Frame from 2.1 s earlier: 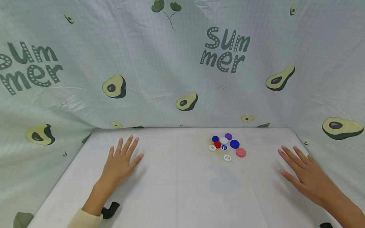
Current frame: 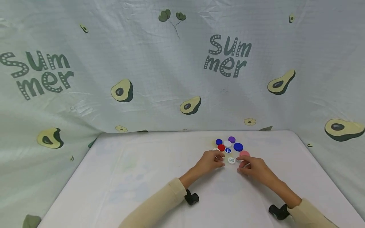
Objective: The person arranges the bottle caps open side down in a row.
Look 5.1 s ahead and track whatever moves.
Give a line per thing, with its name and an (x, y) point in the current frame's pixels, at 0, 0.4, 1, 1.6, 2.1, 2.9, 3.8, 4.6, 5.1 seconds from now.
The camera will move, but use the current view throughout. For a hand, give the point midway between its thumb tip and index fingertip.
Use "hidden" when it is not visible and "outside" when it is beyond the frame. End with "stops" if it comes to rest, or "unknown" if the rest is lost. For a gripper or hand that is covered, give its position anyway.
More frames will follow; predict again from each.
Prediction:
white bottle cap with green print: (232, 160) (231, 161) (232, 160) (228, 155) (223, 152) (212, 145) (192, 143) (175, 141) (167, 140)
left hand: (222, 161) (226, 162) (228, 161) (226, 156) (219, 153) (207, 146) (188, 143) (171, 142) (164, 141)
right hand: (235, 166) (233, 166) (232, 163) (228, 158) (223, 155) (213, 147) (192, 144) (174, 143) (167, 141)

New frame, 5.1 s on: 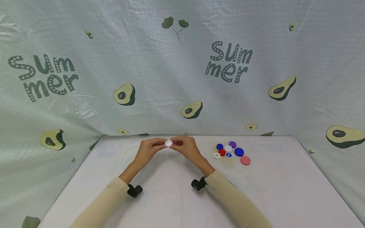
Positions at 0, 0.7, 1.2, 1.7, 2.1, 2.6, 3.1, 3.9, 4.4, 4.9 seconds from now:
left hand: (165, 144) (162, 143) (161, 145) (162, 148) (161, 149) (163, 146) (189, 153) (236, 166) (239, 162) (241, 162)
right hand: (167, 144) (164, 143) (164, 146) (165, 149) (165, 150) (179, 149) (219, 153) (251, 162) (246, 163) (246, 163)

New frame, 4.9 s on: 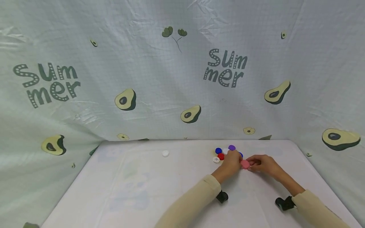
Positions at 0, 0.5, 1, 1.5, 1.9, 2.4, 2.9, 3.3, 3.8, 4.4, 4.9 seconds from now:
large pink bottle cap: (245, 164) (246, 166) (242, 162) (239, 159) (232, 156) (220, 151) (216, 148) (213, 146) (207, 147) (197, 148) (192, 148)
left hand: (240, 165) (243, 166) (237, 162) (234, 159) (229, 157) (215, 151) (212, 148) (208, 147) (204, 147) (193, 148) (188, 149)
right hand: (245, 165) (246, 167) (242, 163) (239, 160) (233, 158) (222, 156) (217, 151) (214, 147) (207, 148) (197, 149) (192, 149)

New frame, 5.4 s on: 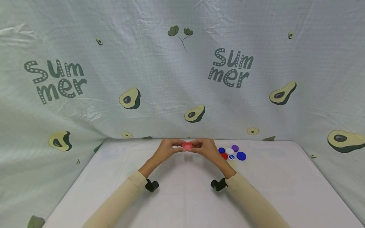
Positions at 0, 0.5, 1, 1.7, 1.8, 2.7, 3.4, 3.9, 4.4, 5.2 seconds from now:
large pink bottle cap: (187, 146) (182, 146) (182, 145) (179, 149) (178, 150) (177, 152) stops
left hand: (184, 146) (179, 146) (178, 146) (175, 149) (175, 150) (174, 152) (182, 149) (204, 156) (215, 162) (217, 163)
right hand: (187, 147) (182, 146) (182, 146) (179, 149) (179, 150) (177, 152) (201, 155) (221, 162) stops

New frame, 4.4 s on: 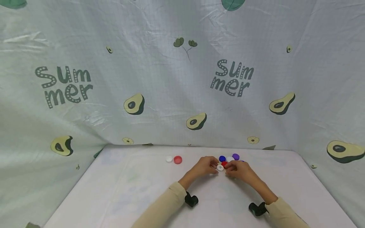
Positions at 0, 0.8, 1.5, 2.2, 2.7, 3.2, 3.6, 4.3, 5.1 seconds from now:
white bottle cap with small logo: (220, 168) (221, 169) (222, 169) (220, 166) (215, 163) (212, 159) (208, 157) (205, 156) (198, 156)
left hand: (216, 169) (218, 170) (219, 170) (217, 167) (212, 164) (209, 161) (206, 159) (201, 156) (195, 158)
right hand: (223, 172) (221, 172) (221, 171) (218, 167) (213, 163) (211, 161) (208, 159) (206, 157) (198, 158)

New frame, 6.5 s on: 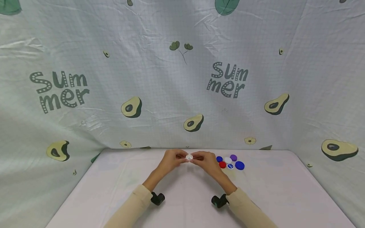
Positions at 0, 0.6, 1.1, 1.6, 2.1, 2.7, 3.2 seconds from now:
white bottle cap with small logo: (189, 157) (186, 158) (185, 158) (183, 159) (182, 160) (183, 161) hidden
left hand: (186, 158) (183, 159) (182, 159) (180, 161) (179, 162) (181, 158) (201, 160)
right hand: (188, 159) (185, 159) (184, 159) (183, 160) (182, 161) (187, 160) (209, 157)

